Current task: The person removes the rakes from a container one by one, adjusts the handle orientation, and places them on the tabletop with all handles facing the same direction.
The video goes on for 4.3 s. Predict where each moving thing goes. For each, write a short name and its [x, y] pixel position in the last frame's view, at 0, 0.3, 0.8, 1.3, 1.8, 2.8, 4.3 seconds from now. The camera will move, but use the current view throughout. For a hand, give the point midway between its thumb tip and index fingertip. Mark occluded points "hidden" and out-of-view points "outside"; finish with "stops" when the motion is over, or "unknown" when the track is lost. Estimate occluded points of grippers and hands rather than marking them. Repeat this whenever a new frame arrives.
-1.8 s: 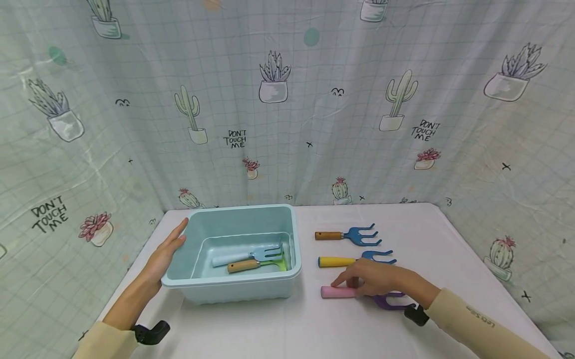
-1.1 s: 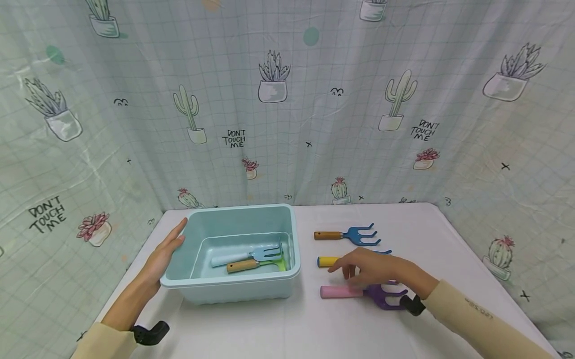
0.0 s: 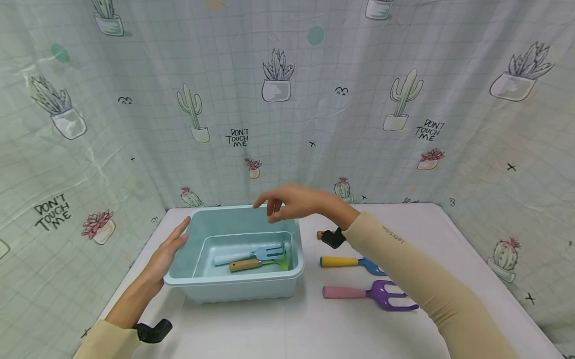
light blue plastic hand rake: [251, 255] [251, 255] [251, 255] [251, 255] [251, 255] [249, 253] [246, 235]
right hand: [259, 217] [240, 220] [230, 235] [228, 249] [229, 254] [231, 254] [227, 233]

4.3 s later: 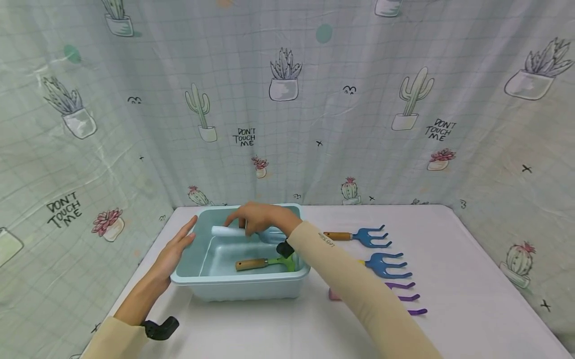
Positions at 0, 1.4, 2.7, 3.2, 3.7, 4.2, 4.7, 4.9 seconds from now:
light blue plastic hand rake: [252, 234] [275, 219] [351, 217] [384, 221] [424, 230] [438, 237] [443, 246] [442, 246]
right hand: [233, 232] [256, 214] [323, 212] [358, 215] [397, 226] [415, 234] [421, 243] [421, 242]

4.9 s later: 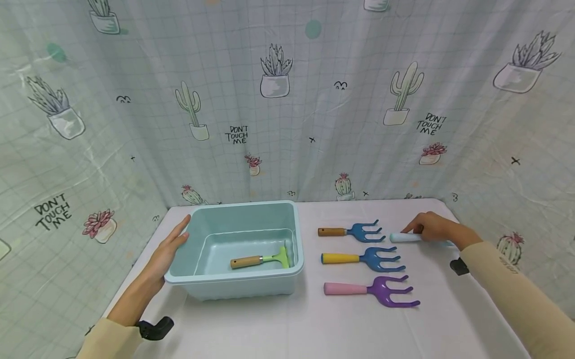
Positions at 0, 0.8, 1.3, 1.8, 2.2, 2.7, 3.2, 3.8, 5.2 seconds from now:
right hand: [413, 236] [412, 239] [405, 228] [382, 214] [363, 205] [338, 198] [314, 197] [282, 202] [238, 233]

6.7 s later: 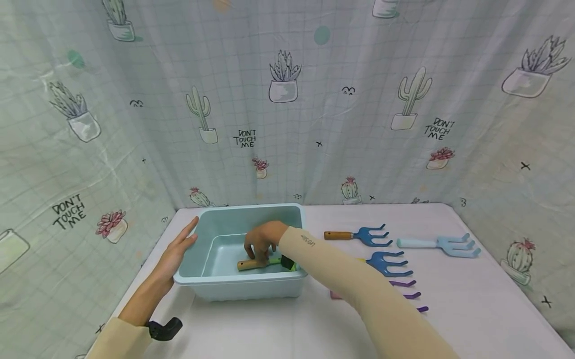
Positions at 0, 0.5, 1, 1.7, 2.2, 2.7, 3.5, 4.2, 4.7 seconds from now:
green rake with wooden handle: [268, 262] [267, 262] [265, 254] [263, 253] [256, 250] [249, 247] [250, 234] [274, 217] [302, 212]
right hand: [256, 264] [258, 265] [256, 257] [245, 255] [235, 253] [230, 250] [231, 236] [255, 219] [281, 214]

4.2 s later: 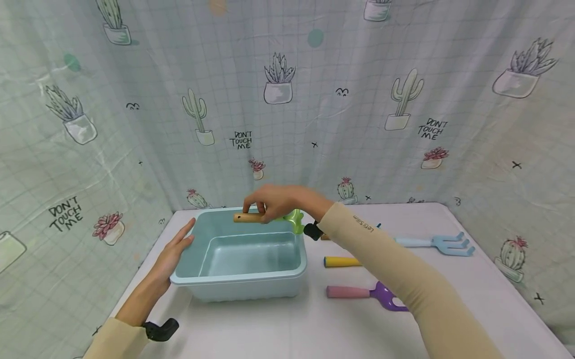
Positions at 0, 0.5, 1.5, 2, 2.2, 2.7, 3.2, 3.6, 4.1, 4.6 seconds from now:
green rake with wooden handle: [270, 217] [296, 212] [345, 216] [364, 221] [373, 224] [398, 231] [431, 244] [447, 259] [449, 271] [448, 274]
right hand: [250, 219] [276, 214] [324, 217] [343, 221] [352, 225] [377, 233] [407, 246] [427, 261] [427, 272] [426, 274]

